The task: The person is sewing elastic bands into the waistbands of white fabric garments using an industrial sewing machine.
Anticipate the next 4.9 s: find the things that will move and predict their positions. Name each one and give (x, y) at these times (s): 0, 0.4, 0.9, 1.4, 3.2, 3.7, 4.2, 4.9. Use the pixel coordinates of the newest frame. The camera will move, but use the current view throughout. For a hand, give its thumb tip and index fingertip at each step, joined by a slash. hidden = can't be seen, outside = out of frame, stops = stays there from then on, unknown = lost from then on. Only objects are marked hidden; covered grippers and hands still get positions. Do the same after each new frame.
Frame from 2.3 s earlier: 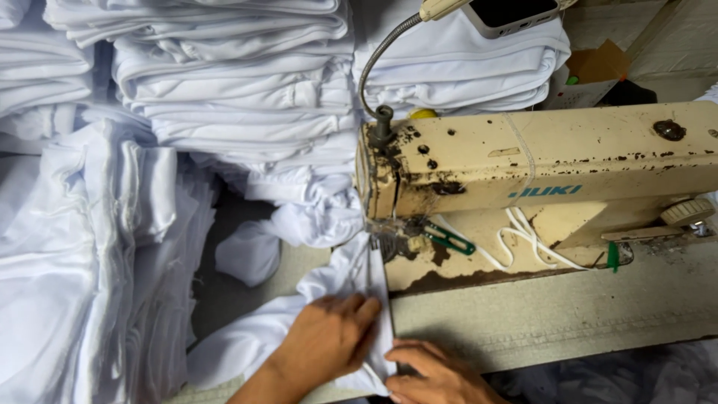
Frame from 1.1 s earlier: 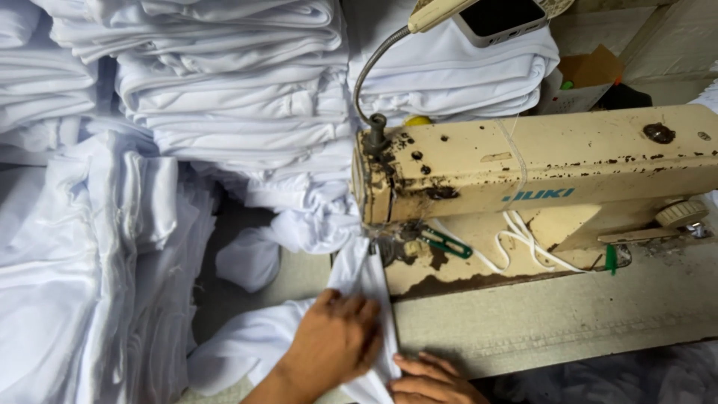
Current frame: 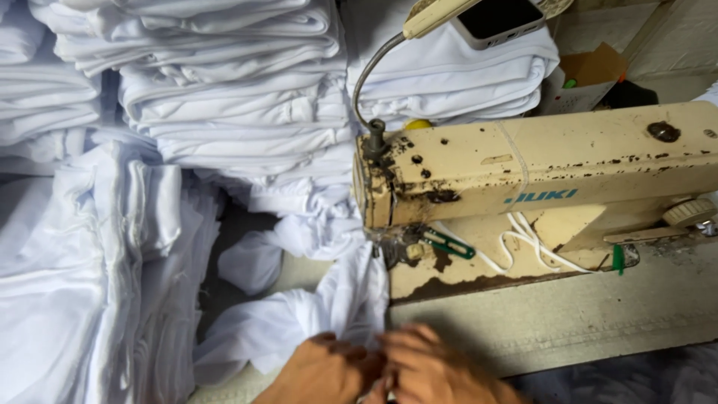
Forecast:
white fabric garment: (314, 312) (313, 308) (291, 270) (283, 290) stops
white fabric garment: hidden hidden hidden outside hidden hidden outside (402, 374)
left hand: (380, 370)/(368, 368) (376, 344)/(396, 323) (353, 267)/(365, 257) outside unknown
right hand: (388, 373)/(378, 362) (413, 402)/(398, 395) (379, 305)/(369, 304) outside unknown

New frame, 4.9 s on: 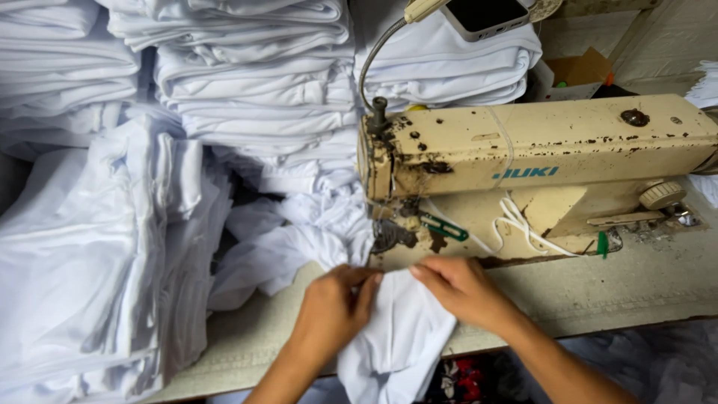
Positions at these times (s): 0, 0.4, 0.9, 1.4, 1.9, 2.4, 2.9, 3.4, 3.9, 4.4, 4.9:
white fabric garment: (395, 334) (387, 313) (386, 310) (384, 310) (384, 310) (384, 310) (384, 310) (388, 308) (390, 306) (386, 299) (386, 305)
white elastic band: (495, 245) (495, 245) (490, 246) (406, 323) (347, 310) (409, 348) (375, 365) (392, 300) (389, 290) (379, 276) (382, 275)
left hand: (376, 281)/(380, 279) (360, 235)/(362, 230) (358, 230)/(364, 222) (379, 337)/(391, 303) (223, 344)/(222, 337) (315, 312)/(320, 290) (378, 320)/(383, 287) (375, 244)/(372, 244) (374, 254)/(367, 241) (357, 256)/(372, 244) (362, 249)/(371, 243)
right hand: (413, 276)/(419, 292) (389, 229)/(401, 235) (492, 258)/(491, 243) (393, 329)/(390, 331) (470, 300)/(466, 292) (445, 295)/(438, 288) (377, 321)/(381, 314) (385, 248)/(383, 247) (386, 253)/(397, 248) (409, 250)/(382, 242) (402, 245)/(389, 240)

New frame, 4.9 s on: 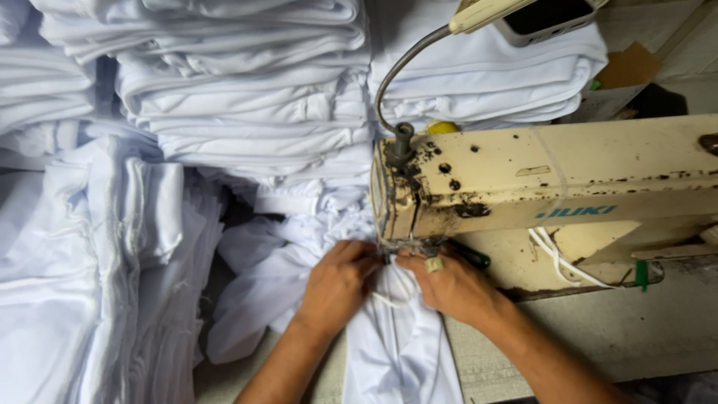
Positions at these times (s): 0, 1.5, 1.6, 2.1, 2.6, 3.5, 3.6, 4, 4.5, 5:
white fabric garment: (398, 342) (360, 337) (359, 338) (358, 339) (354, 342) (331, 354) (329, 355) (324, 350) (337, 349) (338, 317)
white elastic band: (393, 303) (354, 361) (353, 360) (352, 359) hidden hidden hidden hidden hidden hidden
green thread snips: (470, 255) (450, 251) (425, 265) (428, 258) (473, 255) stops
left hand: (371, 272)/(381, 265) (382, 284)/(390, 276) (377, 281)/(392, 276) (375, 279)/(396, 271) outside/(358, 355) outside outside (373, 351)/(388, 328) (366, 299)/(381, 282) (336, 336)/(339, 316)
right hand: (416, 269)/(401, 261) (438, 262)/(446, 252) (420, 274)/(438, 264) (427, 258)/(434, 267) (407, 337)/(396, 331) (423, 398)/(422, 328) outside/(415, 349) outside (405, 361)/(397, 355) (387, 333)/(376, 307)

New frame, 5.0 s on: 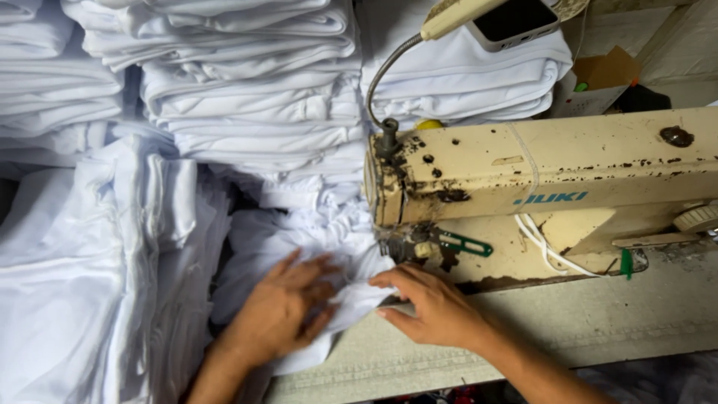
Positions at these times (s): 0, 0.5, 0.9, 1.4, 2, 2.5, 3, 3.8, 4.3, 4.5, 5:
white fabric garment: (337, 297) (317, 306) (332, 340) (340, 337) (341, 287) (349, 337) (330, 342) (336, 306) (323, 336) (332, 336) (326, 302)
left hand: (335, 314)/(338, 298) (395, 337)/(379, 338) outside/(397, 399) (365, 295)/(383, 283) (340, 303)/(340, 286) (387, 287)/(380, 272) unknown
right hand: (383, 315)/(373, 291) (407, 379)/(411, 387) (417, 389)/(406, 381) (405, 377)/(398, 370) (388, 294)/(372, 277) (386, 388)/(393, 386) (415, 387)/(403, 388) (392, 310)/(383, 308) (413, 391)/(386, 365) outside/(392, 377) (407, 389)/(398, 383)

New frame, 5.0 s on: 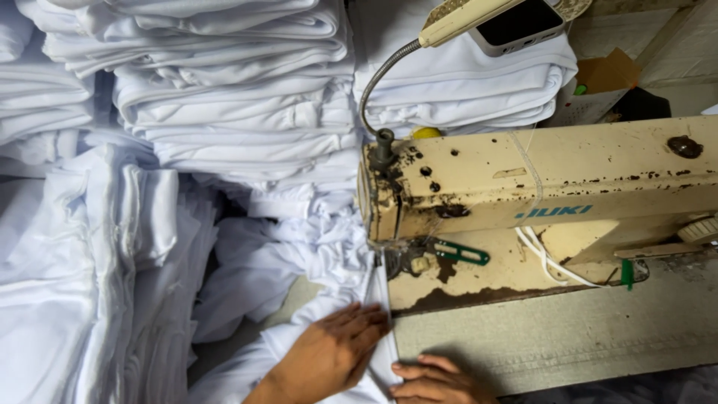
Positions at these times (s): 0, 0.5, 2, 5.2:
white fabric garment: (320, 314) (340, 308) (292, 266) (281, 294)
left hand: (376, 345)/(392, 323) (339, 312)/(357, 298) (349, 266)/(355, 257) outside
right hand: outside/(395, 399) (385, 319)/(382, 320) (351, 372)/(347, 307) outside

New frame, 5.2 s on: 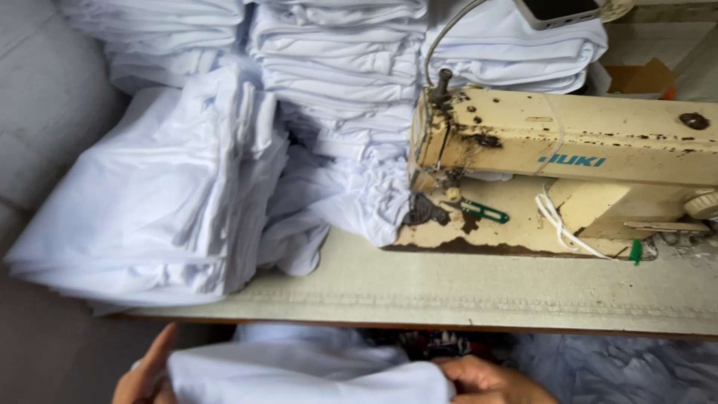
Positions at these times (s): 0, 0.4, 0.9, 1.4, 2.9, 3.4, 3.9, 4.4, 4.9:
white fabric garment: (309, 378) (418, 341) (413, 289) (408, 282) (409, 277) (409, 277) (409, 277) (409, 277) (412, 282)
white elastic band: (563, 230) (563, 230) (563, 230) (563, 235) (382, 286) (387, 282) (400, 339) (403, 337) (416, 286)
left hand: (178, 380)/(193, 321) (412, 349)/(411, 308) (402, 214)/(404, 208) (398, 193)/(398, 189) (264, 293)/(261, 288) (258, 280)/(264, 268) (395, 294)/(395, 262) (403, 274)/(415, 259) (411, 217)/(412, 218)
right hand: (438, 403)/(423, 372) (443, 338)/(438, 321) (433, 216)/(446, 226) (544, 246)/(553, 238) (505, 289)/(503, 281) (517, 285)/(513, 277) (426, 311)/(422, 304) (411, 275)/(413, 270) (420, 226)/(418, 226)

